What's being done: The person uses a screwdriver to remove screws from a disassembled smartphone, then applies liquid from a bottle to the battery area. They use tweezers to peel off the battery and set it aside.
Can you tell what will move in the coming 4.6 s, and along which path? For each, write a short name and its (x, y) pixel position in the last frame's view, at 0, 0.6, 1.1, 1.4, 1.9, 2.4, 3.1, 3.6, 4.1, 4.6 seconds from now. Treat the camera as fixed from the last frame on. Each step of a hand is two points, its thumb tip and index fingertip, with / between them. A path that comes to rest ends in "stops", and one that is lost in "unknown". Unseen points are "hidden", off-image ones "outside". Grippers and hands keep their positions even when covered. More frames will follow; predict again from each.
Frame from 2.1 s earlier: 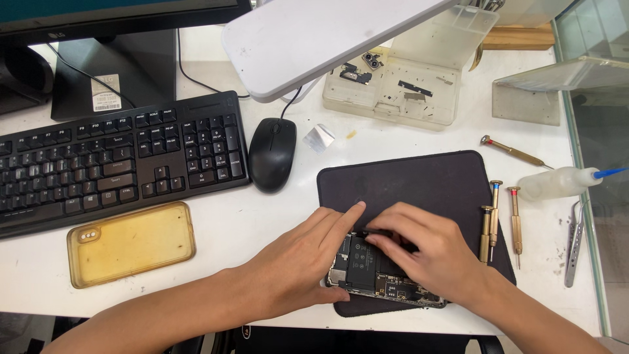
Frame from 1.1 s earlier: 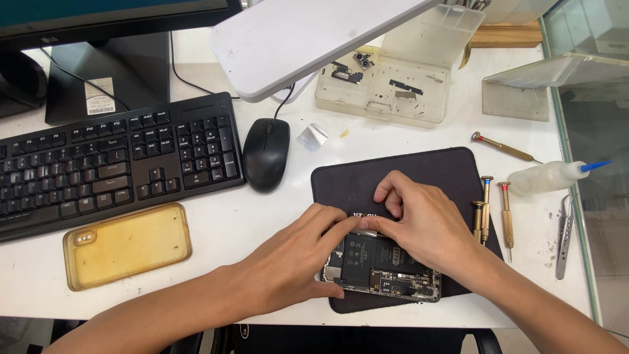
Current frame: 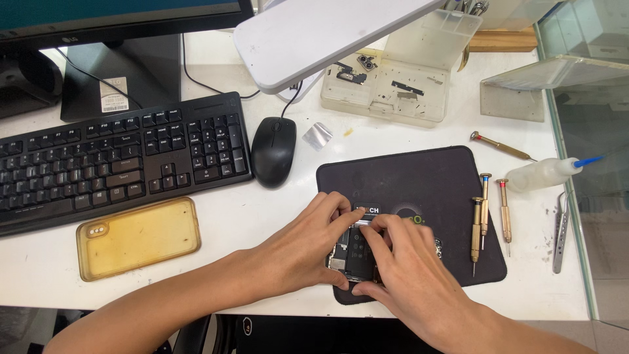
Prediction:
left hand: (343, 296)/(362, 212) (341, 297)/(363, 213) (342, 296)/(363, 213) (342, 297)/(362, 213) (342, 297)/(363, 213) (343, 296)/(362, 211) (343, 292)/(355, 212) (343, 288)/(351, 221) (342, 290)/(356, 220) (343, 287)/(358, 213)
right hand: (361, 298)/(367, 230) (360, 294)/(367, 221) (362, 295)/(369, 226) (373, 296)/(389, 235) (371, 297)/(381, 228) (371, 257)/(376, 203) (369, 221)/(368, 210) (361, 220)/(367, 204) (357, 220)/(390, 208) (359, 283)/(369, 222)

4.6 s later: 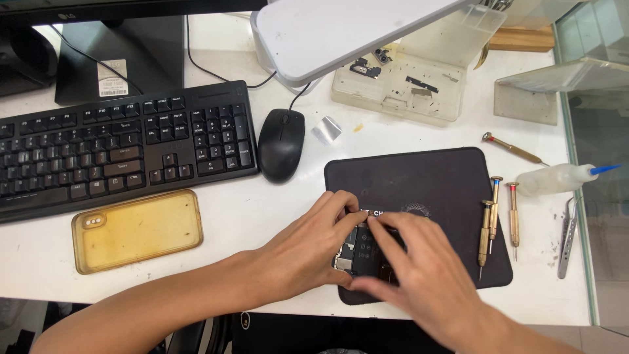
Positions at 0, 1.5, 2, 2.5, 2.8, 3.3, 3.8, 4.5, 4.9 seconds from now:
curved metal tweezers: (567, 238) (567, 238) (567, 238) (572, 270) (438, 199) (411, 196) (411, 196) (408, 196) (406, 195)
small thin metal pry shim: hidden hidden (375, 230) (375, 230) (375, 230) (375, 230) (375, 230) (361, 226) (356, 211)
left hand: (346, 291)/(364, 215) (343, 296)/(362, 223) (343, 298)/(361, 220) (346, 297)/(361, 219) (347, 300)/(365, 219) (365, 229)/(362, 201) (363, 208)/(361, 204) (338, 216)/(353, 204) (354, 191)/(348, 189)
right hand: (363, 287)/(375, 225) (356, 301)/(360, 223) (536, 223)/(555, 204) (573, 265)/(585, 246) (443, 213)/(434, 207) (414, 192)/(407, 192) (411, 189)/(405, 188) (407, 191)/(403, 190) (406, 192)/(401, 191)

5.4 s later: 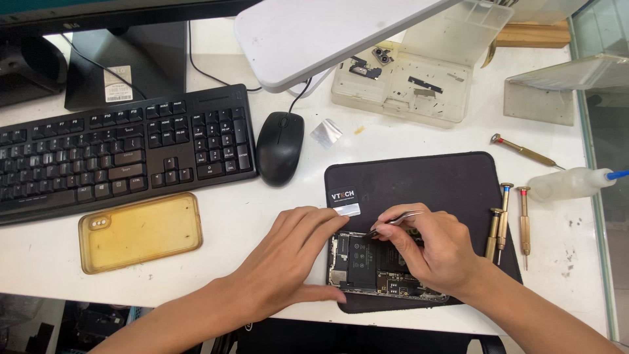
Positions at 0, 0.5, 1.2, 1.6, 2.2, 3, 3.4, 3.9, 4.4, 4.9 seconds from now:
curved metal tweezers: (398, 220) (394, 217) (368, 201) (369, 200) (371, 203) (370, 205) (370, 206) (370, 207) stops
left hand: (343, 306)/(344, 218) (341, 304)/(348, 223) (342, 303)/(347, 234) stops
right hand: (384, 227)/(387, 219) (381, 225)/(383, 219) (361, 196)/(373, 210) (361, 199)/(369, 209) (361, 204)/(371, 212) (359, 210)/(373, 219) (361, 212)/(373, 220) (362, 214)/(372, 220) (357, 213)/(370, 221) (363, 217)/(373, 225)

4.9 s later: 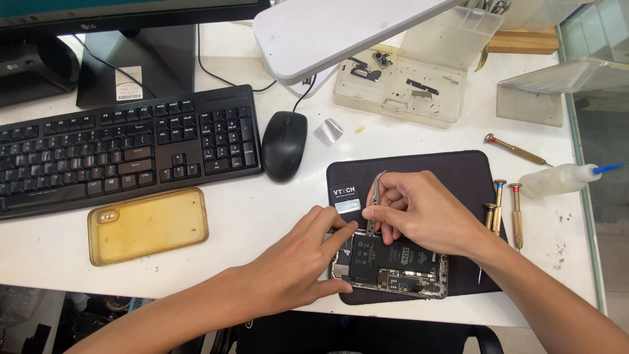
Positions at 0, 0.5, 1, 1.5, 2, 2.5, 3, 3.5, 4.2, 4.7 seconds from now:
black L-shaped phone battery: (385, 256) (385, 256) (385, 256) (384, 258) (382, 258) (377, 260) (378, 263) (374, 265) stops
curved metal tweezers: (374, 204) (375, 204) (372, 205) (376, 208) (374, 209) (370, 217) (368, 217) (362, 226) (361, 241) (365, 236)
right hand: (366, 211)/(375, 218) (365, 213)/(372, 216) (361, 214)/(376, 221) (366, 219)/(371, 222) (367, 222)/(373, 220) (358, 234)/(370, 233) (358, 240)/(368, 236) (354, 261)/(376, 258) (353, 271)/(371, 261) (355, 264)/(377, 254)

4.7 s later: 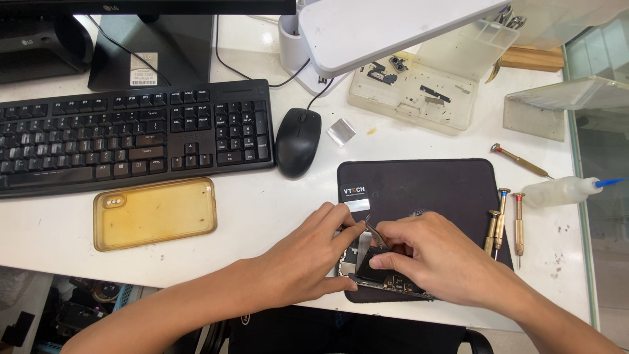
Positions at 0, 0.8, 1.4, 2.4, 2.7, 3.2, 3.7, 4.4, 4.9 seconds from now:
black L-shaped phone battery: (379, 266) (380, 262) (382, 258) (425, 249) (425, 258) (421, 300) outside outside (384, 335)
curved metal tweezers: (376, 236) (374, 230) (370, 227) (420, 196) (424, 204) (416, 257) (551, 352) (485, 224) (467, 217)
left hand: (353, 294)/(360, 226) (352, 294)/(362, 226) (353, 294)/(362, 231) (351, 293)/(360, 228) (355, 294)/(364, 211) (403, 302)/(404, 279) outside outside outside/(350, 351)
right hand: (365, 263)/(386, 255) (363, 255)/(377, 251) (362, 253)/(377, 249) (410, 234)/(409, 228) (407, 242)/(407, 233) (419, 286)/(426, 288) (511, 353)/(481, 328) (477, 237)/(490, 221) (466, 228)/(478, 216)

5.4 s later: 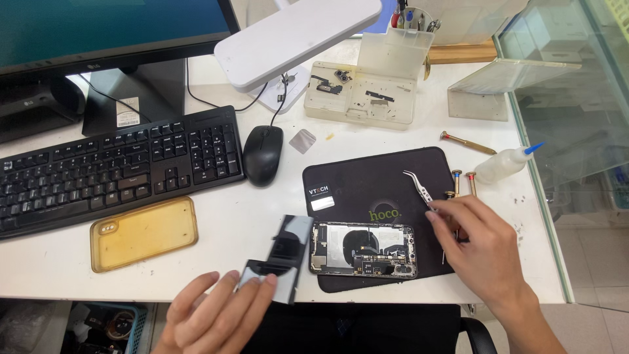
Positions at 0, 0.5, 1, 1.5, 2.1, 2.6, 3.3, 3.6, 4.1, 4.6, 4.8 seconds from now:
black L-shaped phone battery: (281, 261) (193, 195) (170, 154) (175, 169) (181, 166) stops
left hand: (261, 299)/(271, 285) (187, 216)/(189, 213) (168, 171)/(170, 166) (190, 200)/(169, 160) (347, 284)/(340, 214) (347, 276)/(344, 212) (347, 276)/(345, 214) (346, 278)/(344, 218) (347, 277)/(340, 221) (345, 282)/(338, 218) (362, 277)/(335, 213)
right hand: (431, 218)/(432, 204) (441, 217)/(442, 206) (440, 208)/(440, 195) (437, 209)/(437, 198) (428, 223)/(427, 209) (417, 245)/(411, 219) (403, 266)/(400, 252) (379, 274)/(372, 261) (371, 259)/(367, 248) (383, 263)/(382, 247) (413, 264)/(417, 249)

